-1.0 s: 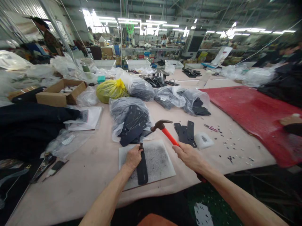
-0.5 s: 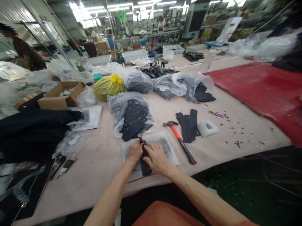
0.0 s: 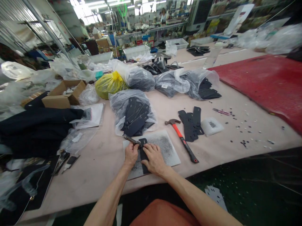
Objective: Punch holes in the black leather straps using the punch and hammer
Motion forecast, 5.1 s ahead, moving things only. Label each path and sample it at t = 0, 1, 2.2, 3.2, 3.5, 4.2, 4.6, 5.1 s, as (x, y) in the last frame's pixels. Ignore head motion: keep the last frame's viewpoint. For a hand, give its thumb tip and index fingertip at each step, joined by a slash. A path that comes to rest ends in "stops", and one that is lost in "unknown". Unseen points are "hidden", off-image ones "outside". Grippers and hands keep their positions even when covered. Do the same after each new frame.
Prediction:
claw hammer with orange and black handle: (182, 138) (182, 138) (182, 138) (182, 138) (181, 137) (174, 141) (167, 147) (178, 145)
metal hole punch: (132, 140) (127, 144) (136, 143) (142, 144) stops
black leather strap: (145, 156) (143, 153) (142, 139) stops
left hand: (137, 143)/(138, 142) (133, 146)/(135, 145) (141, 146)/(144, 143) (144, 147)/(146, 144) stops
right hand: (142, 162)/(142, 149) (143, 162)/(139, 148) (148, 150)/(146, 141) (151, 148)/(149, 140) (179, 141)/(181, 138) (171, 144)/(178, 149) (171, 148)/(177, 152) (176, 149)/(182, 152)

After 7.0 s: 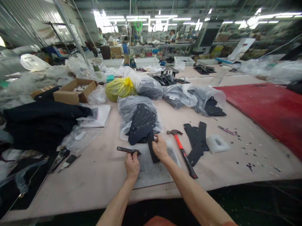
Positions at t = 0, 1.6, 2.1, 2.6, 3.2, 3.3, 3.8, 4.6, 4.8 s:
metal hole punch: (128, 151) (129, 149) (129, 148) (130, 148) (142, 145) (142, 145) (142, 144) (146, 145) (146, 145)
black leather strap: hidden (143, 134) (146, 132) (149, 167) stops
left hand: (135, 152)/(136, 153) (135, 151)/(136, 151) (135, 151)/(136, 151) (137, 150)/(137, 152) (146, 148)/(147, 147) stops
right hand: (154, 143)/(154, 135) (148, 130)/(148, 131) (155, 135)/(152, 133) (158, 174)/(151, 174) (158, 171)/(150, 169) (158, 171)/(150, 169) (157, 170)/(150, 169) (161, 169)/(154, 167) (174, 158)/(169, 153)

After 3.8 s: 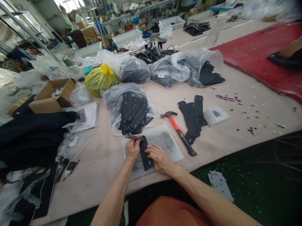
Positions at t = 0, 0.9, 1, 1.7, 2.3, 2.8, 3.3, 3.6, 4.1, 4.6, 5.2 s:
claw hammer with orange and black handle: (178, 130) (178, 130) (178, 130) (176, 118) (165, 135) (177, 126) (177, 129) stops
metal hole punch: (134, 137) (140, 137) (139, 136) (141, 137) (141, 136) (140, 137) (140, 136) (129, 133) (133, 141) stops
left hand: (139, 139)/(141, 137) (140, 139)/(143, 138) (141, 140)/(142, 138) (141, 140)/(142, 138) (141, 140)/(142, 138) (141, 140)/(142, 138) (141, 140)/(142, 140) (134, 136)/(136, 136) (137, 144)/(139, 142) stops
right hand: (154, 159)/(147, 160) (157, 157)/(150, 158) (169, 143)/(164, 139) (170, 118)/(170, 124) (162, 137)/(170, 141) (173, 133)/(179, 137) (151, 158)/(148, 145) (148, 177)/(143, 155) (148, 170)/(144, 156) (143, 142)/(142, 140) (144, 142)/(141, 141)

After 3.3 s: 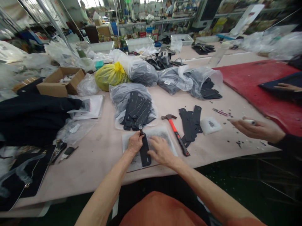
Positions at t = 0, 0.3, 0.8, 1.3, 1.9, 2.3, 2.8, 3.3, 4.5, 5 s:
metal hole punch: (141, 131) (132, 127) (134, 135) (134, 135) (134, 135) (134, 134) (134, 134) (134, 134) (132, 134) (129, 135)
black leather strap: (144, 150) (144, 150) (144, 150) (144, 150) (144, 150) (144, 150) (144, 150) (144, 150) (144, 150) (141, 138)
left hand: (142, 135)/(143, 135) (136, 131)/(137, 131) (138, 138)/(140, 137) (138, 139)/(140, 137) stops
right hand: (150, 151)/(149, 140) (144, 169)/(142, 149) (146, 163)/(143, 149) (144, 137)/(142, 136) (144, 138)/(141, 136) (144, 137)/(143, 138) (167, 142)/(166, 141) (213, 178)/(210, 173) (155, 169)/(153, 154) (143, 150)/(143, 138)

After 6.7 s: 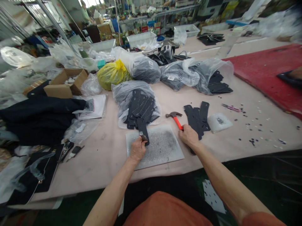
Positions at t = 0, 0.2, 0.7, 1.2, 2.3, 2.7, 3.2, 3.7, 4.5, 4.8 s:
claw hammer with orange and black handle: (182, 129) (181, 129) (174, 133) (178, 134) (182, 130) stops
metal hole punch: (143, 136) (143, 135) (144, 137) (144, 138) (141, 137) (134, 133) (124, 139) (126, 138) (128, 136) (127, 136)
black leather strap: (143, 132) (143, 132) (143, 132) (143, 132) (143, 132) (143, 132) (142, 132) (171, 125) hidden hidden
black leather strap: hidden hidden hidden hidden hidden hidden hidden hidden (147, 110) (146, 117)
left hand: (144, 140)/(146, 138) (144, 141)/(146, 138) (144, 141)/(146, 139) (144, 141)/(146, 139) (143, 140)/(145, 137) (140, 137)/(142, 137) (132, 138)/(133, 138) stops
right hand: (180, 130)/(182, 129) (177, 130)/(179, 130) (171, 138)/(176, 142) (172, 141)/(179, 145) (148, 144)/(145, 138) (150, 143)/(146, 138) (141, 137)/(145, 129) (170, 120)/(169, 116) (139, 117)/(149, 111) (145, 131)/(148, 121)

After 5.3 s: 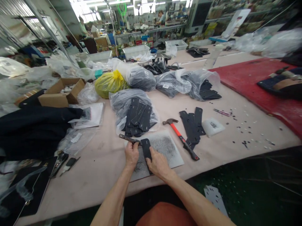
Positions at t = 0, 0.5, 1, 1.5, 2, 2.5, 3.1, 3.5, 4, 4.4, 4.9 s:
claw hammer with orange and black handle: (180, 136) (180, 136) (180, 136) (180, 136) (179, 136) (174, 137) (193, 122) (181, 130) (179, 132) stops
metal hole punch: (130, 139) (139, 139) (142, 139) (144, 138) (146, 139) (146, 138) (146, 137) (145, 139) (142, 136) (133, 141) (136, 145)
black leather strap: (148, 154) (149, 156) (149, 157) (149, 157) (149, 157) (149, 157) (149, 157) (149, 157) (149, 157) (149, 156) (146, 142)
left hand: (137, 142)/(137, 142) (144, 141)/(146, 139) (146, 141)/(147, 139) (146, 141)/(147, 139) (145, 142)/(147, 140) (145, 142)/(147, 139) (145, 142)/(147, 139) (145, 142)/(147, 139) (145, 139)/(146, 139) (139, 145)/(141, 144) (142, 148)/(144, 146)
right hand: (148, 158)/(150, 147) (149, 160)/(150, 147) (149, 159)/(151, 146) (156, 150)/(156, 146) (177, 141)/(178, 139) (175, 140)/(181, 143) (183, 131)/(184, 137) (180, 129)/(180, 135) (146, 167)/(146, 150) (150, 173)/(148, 152) (151, 151)/(147, 139)

